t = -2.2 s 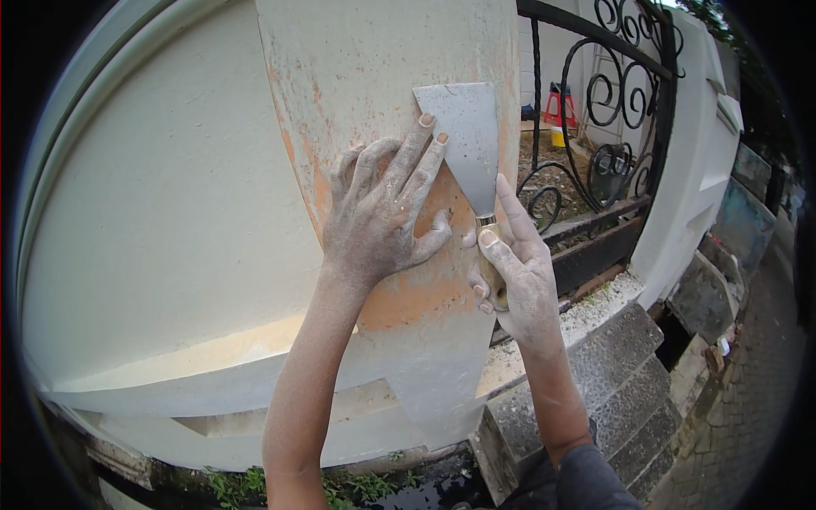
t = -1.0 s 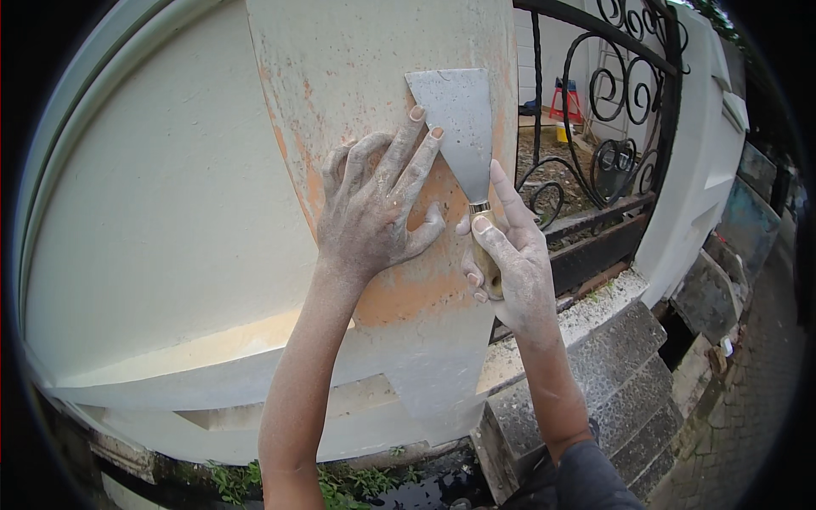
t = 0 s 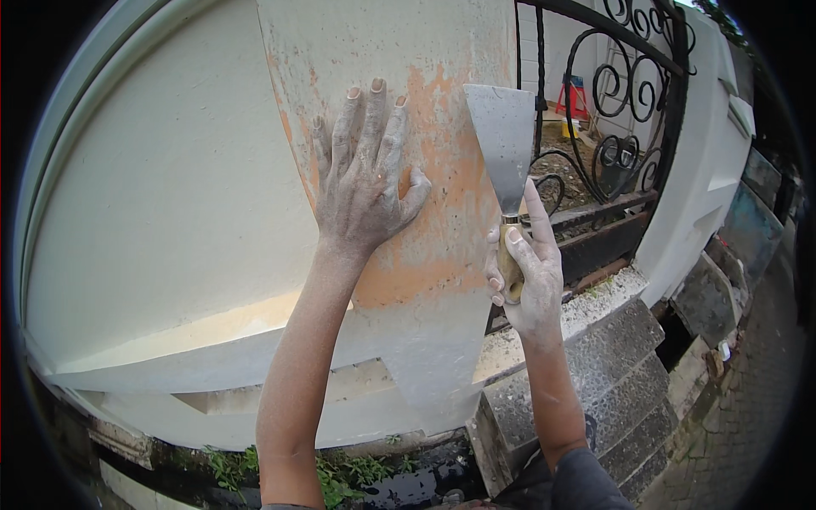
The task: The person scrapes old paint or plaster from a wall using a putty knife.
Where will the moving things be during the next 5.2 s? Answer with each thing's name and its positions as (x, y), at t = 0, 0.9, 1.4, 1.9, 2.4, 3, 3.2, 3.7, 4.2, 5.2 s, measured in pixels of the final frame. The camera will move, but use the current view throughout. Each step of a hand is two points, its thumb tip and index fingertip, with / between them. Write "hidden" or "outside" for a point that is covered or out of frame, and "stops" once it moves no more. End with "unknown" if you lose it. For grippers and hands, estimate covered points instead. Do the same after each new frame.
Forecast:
putty knife with wooden handle: (506, 176) (596, 356) (569, 388) (524, 397) (510, 390) (513, 446) (496, 484) (468, 498) outside (465, 497)
left hand: (409, 171)/(404, 101) (448, 218)/(466, 161) (439, 211)/(455, 156) (416, 192)/(415, 130) (372, 176)/(382, 134) (389, 360)/(379, 333) (402, 477)/(399, 475) outside outside outside
right hand: (510, 234)/(523, 189) (588, 406)/(607, 364) (566, 435)/(586, 392) (522, 445)/(540, 399) (512, 436)/(527, 393) (509, 478)/(512, 479) (494, 509)/(504, 501) outside outside outside

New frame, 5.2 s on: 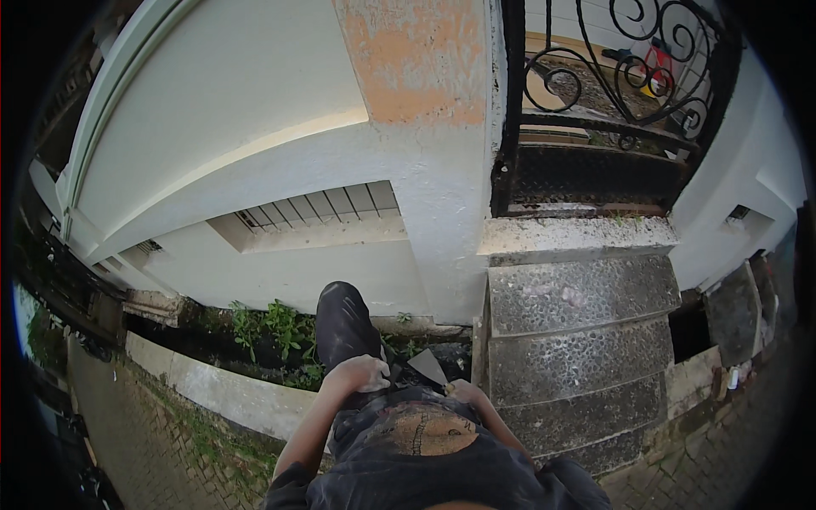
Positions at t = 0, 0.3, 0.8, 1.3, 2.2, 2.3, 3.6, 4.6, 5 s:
putty knife with wooden handle: (435, 374) (441, 372) (478, 250) (478, 155) (481, 147) (480, 146) (483, 147) (480, 137) (480, 146)
left hand: (382, 385)/(379, 377) (396, 261)/(398, 243) (444, 126)/(444, 120) (427, 114)/(433, 100) (458, 138)/(463, 118) (459, 137)/(463, 118) (461, 136)/(465, 116) (455, 125)/(461, 108) (456, 130)/(462, 113)
right hand: (442, 397)/(447, 397) (445, 399)/(452, 396) (469, 278)/(474, 275) (470, 185)/(475, 173) (476, 184)/(492, 169) (476, 183)/(492, 168) (477, 184)/(495, 168) (476, 176)/(493, 160) (477, 185)/(494, 169)

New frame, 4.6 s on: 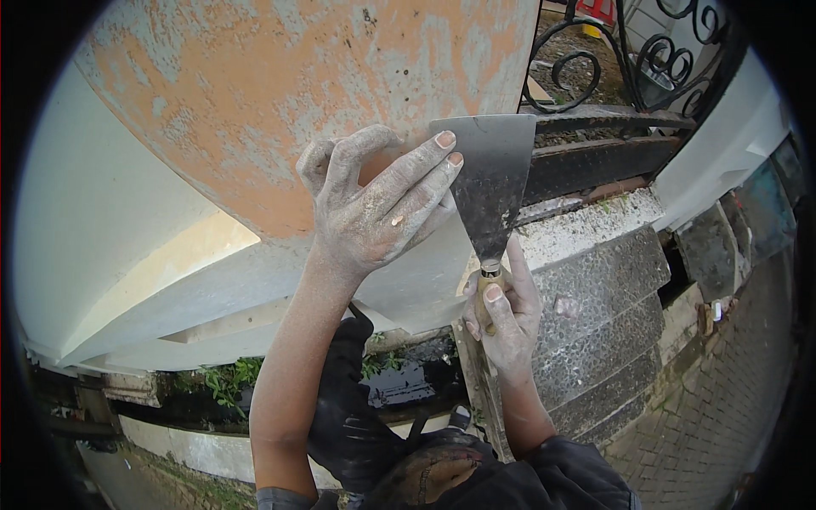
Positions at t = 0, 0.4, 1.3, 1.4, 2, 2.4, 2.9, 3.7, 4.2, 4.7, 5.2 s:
left hand: (440, 198)/(452, 168) (442, 207)/(454, 177) (437, 201)/(450, 173) (438, 194)/(447, 168) (436, 208)/(447, 179) (437, 189)/(447, 161) (431, 198)/(443, 172) (440, 199)/(447, 172) (439, 173)/(443, 139) (440, 187)/(450, 154) (441, 195)/(452, 164)
right hand: (489, 285)/(504, 236) (489, 292)/(503, 246) (483, 288)/(501, 238) (485, 291)/(504, 240) (480, 297)/(493, 248) (477, 287)/(490, 239) (475, 294)/(494, 245) (480, 291)/(496, 239) (475, 277)/(491, 222) (480, 283)/(493, 231) (477, 293)/(490, 241)

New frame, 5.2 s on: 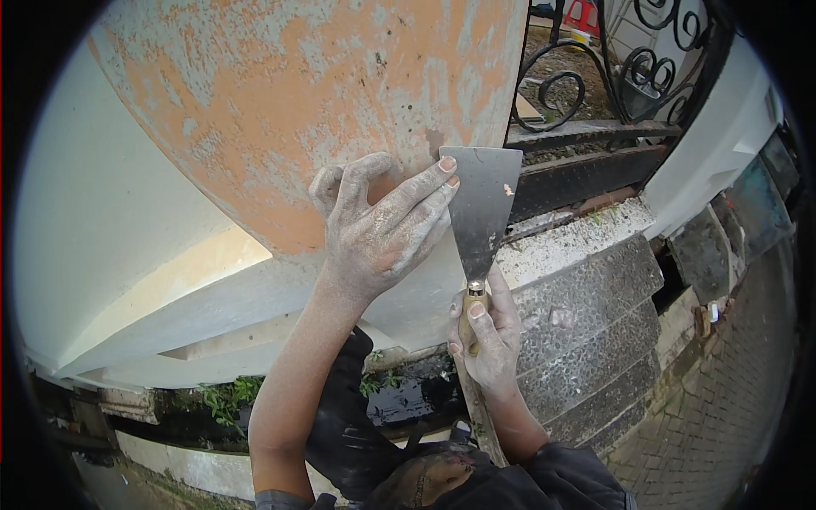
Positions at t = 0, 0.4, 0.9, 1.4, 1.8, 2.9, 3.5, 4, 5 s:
right hand: (472, 303)/(482, 255) (471, 295)/(480, 248) (468, 307)/(475, 263) (463, 312)/(470, 269) (468, 307)/(472, 264) (466, 303)/(477, 258) (470, 300)/(477, 256) (470, 302)/(477, 256) (476, 305)/(477, 265)

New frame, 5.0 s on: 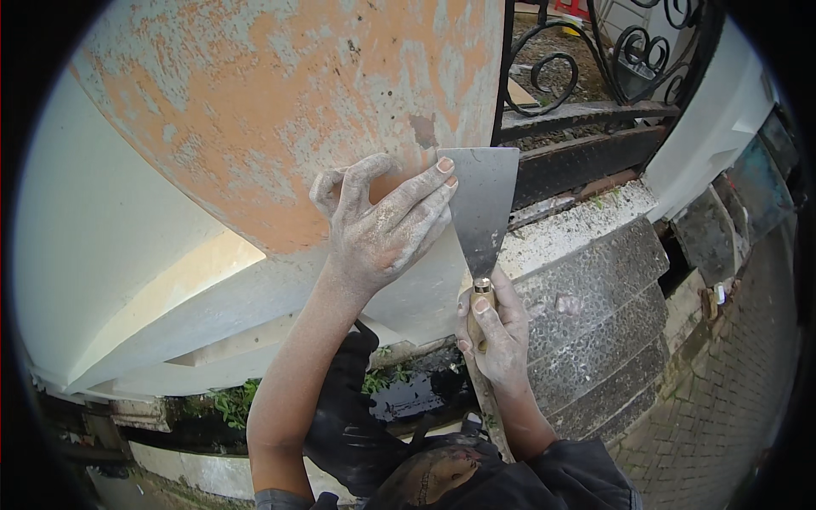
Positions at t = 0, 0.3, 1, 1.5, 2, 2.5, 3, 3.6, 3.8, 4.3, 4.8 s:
putty knife with wooden handle: (481, 237) (482, 236) (481, 235) (485, 236) (486, 235) (482, 229) (485, 229) (488, 239) (484, 227) (489, 216) (492, 211)
left hand: (431, 208)/(443, 181) (431, 206)/(444, 179) (433, 197)/(447, 175) (437, 205)/(444, 182) (439, 211)/(446, 187) (434, 203)/(442, 179) (436, 208)/(446, 187) (443, 212)/(451, 188) (436, 200)/(444, 179) (443, 200)/(451, 174) (444, 188)/(450, 164)

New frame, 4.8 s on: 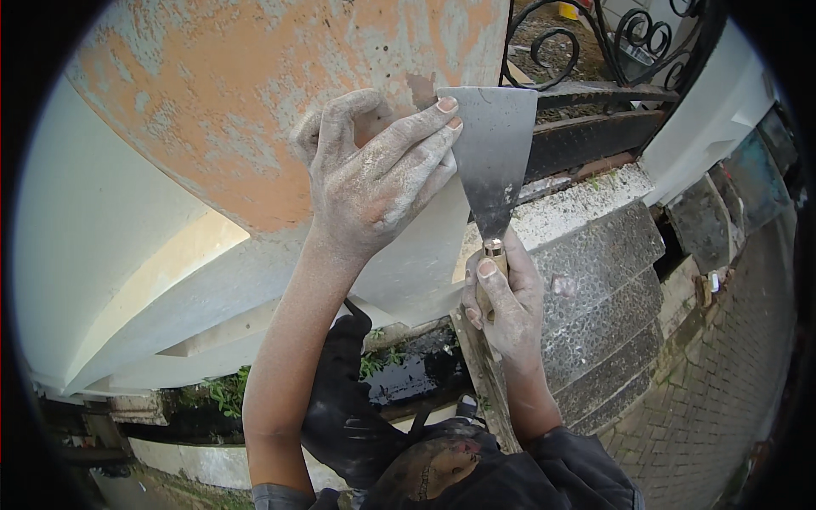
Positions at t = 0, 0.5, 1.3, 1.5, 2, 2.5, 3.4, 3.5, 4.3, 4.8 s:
putty knife with wooden handle: (492, 190) (494, 197) (494, 195) (497, 206) (497, 208) (498, 211) (504, 187) (504, 188) (501, 191) (507, 205)
left hand: (442, 166)/(449, 140) (443, 172)/(451, 142) (445, 170)/(454, 140) (448, 179)/(456, 150) (451, 175)/(459, 148) (456, 182)/(461, 154) (456, 171)/(466, 144) (457, 170)/(466, 142) (456, 172)/(465, 144) (460, 177)/(469, 152)

